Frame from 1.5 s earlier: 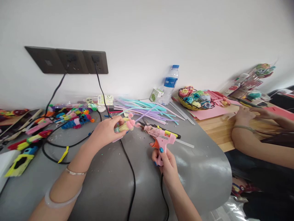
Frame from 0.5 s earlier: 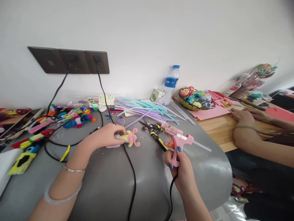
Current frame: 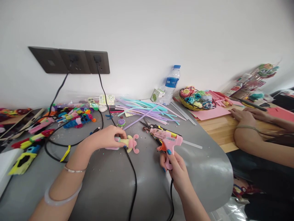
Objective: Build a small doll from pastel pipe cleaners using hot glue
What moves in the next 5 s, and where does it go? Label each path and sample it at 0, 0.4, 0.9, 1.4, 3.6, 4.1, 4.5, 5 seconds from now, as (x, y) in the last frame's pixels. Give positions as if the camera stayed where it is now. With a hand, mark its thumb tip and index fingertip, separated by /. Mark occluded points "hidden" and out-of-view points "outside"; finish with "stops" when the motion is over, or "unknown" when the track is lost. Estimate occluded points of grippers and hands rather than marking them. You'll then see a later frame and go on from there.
pink hot glue gun: (168, 141) (159, 145) (158, 145) (158, 145) (199, 146) (197, 143) stops
left hand: (125, 143)/(125, 144) (124, 143)/(125, 145) (124, 143)/(125, 144) (125, 143)/(125, 144) (106, 136)/(109, 137) (110, 130)/(109, 131) (112, 133)/(109, 132) (114, 129)/(114, 131)
right hand: (167, 149)/(156, 151) (158, 152)/(153, 159) (156, 152)/(152, 158) (157, 152)/(154, 159) (197, 145)/(196, 161) (192, 145)/(193, 159) stops

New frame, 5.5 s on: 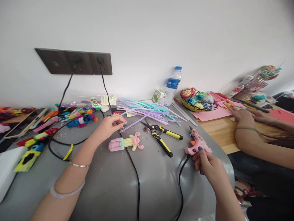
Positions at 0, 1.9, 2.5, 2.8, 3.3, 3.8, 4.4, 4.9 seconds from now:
left hand: (124, 124)/(125, 126) (109, 118)/(108, 122) (117, 124)/(118, 126) (116, 124)/(118, 125) (117, 124)/(118, 126) (121, 118)/(120, 119) (131, 126)/(131, 125) (129, 123)/(128, 124)
right hand: (196, 148)/(194, 161) (186, 132)/(183, 130) (154, 156)/(149, 153) (147, 151)/(143, 152) (147, 151)/(142, 153) (160, 145)/(153, 146) stops

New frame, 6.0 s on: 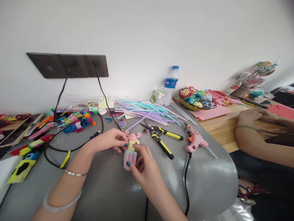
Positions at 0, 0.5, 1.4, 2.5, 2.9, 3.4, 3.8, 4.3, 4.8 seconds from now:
pastel pipe cleaner doll: (131, 150) (131, 150) (130, 151) (130, 151) (130, 151) (130, 151) (130, 151) (130, 151) (127, 158)
left hand: (130, 145)/(129, 147) (120, 126)/(115, 132) (123, 130)/(125, 132) (124, 133)/(124, 134) (123, 131)/(122, 132) (122, 132)/(122, 132) (123, 133)/(122, 132) (122, 132)/(121, 131) (121, 129)/(120, 130)
right hand: (131, 163)/(131, 149) (132, 166)/(129, 149) (133, 167)/(129, 150) (134, 168)/(129, 150) (133, 167)/(129, 149) (133, 168)/(129, 150) (133, 167)/(129, 149) (133, 167)/(129, 149) (135, 175)/(127, 157)

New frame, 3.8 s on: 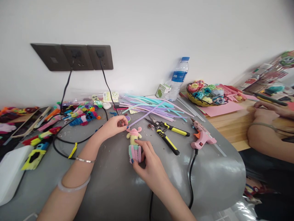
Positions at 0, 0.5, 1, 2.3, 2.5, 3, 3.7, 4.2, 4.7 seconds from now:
pastel pipe cleaner doll: (134, 145) (134, 145) (132, 152) stops
left hand: (127, 127)/(126, 126) (127, 127)/(125, 126) (125, 123)/(124, 124) (124, 127)/(127, 128) (124, 127)/(126, 129) (124, 119)/(123, 121) (122, 122)/(125, 122) (124, 123)/(127, 125) (124, 120)/(126, 122)
right hand: (137, 161)/(134, 143) (137, 160)/(133, 143) (140, 169)/(131, 150) (137, 168)/(130, 153) stops

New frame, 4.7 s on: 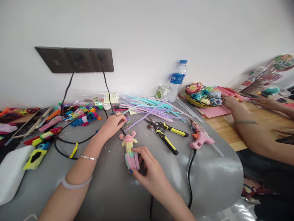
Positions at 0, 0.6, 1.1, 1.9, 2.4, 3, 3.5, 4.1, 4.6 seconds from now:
left hand: (124, 121)/(126, 123) (125, 119)/(125, 121) (131, 130)/(131, 133) stops

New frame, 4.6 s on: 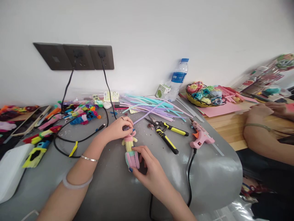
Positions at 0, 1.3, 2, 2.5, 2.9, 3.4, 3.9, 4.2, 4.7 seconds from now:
pastel pipe cleaner doll: (130, 150) (133, 150) (142, 115) (132, 117) (135, 126) stops
left hand: (133, 130)/(132, 133) (123, 113)/(124, 112) (135, 116)/(138, 115) (133, 117)/(132, 116) (136, 128)/(136, 124) stops
right hand: (137, 168)/(130, 152) (139, 166)/(137, 149) (141, 129)/(149, 116) (141, 121)/(144, 112) (151, 117)/(148, 117) (151, 117)/(149, 119) (151, 117)/(149, 119) (152, 117)/(150, 117) (154, 117)/(150, 116)

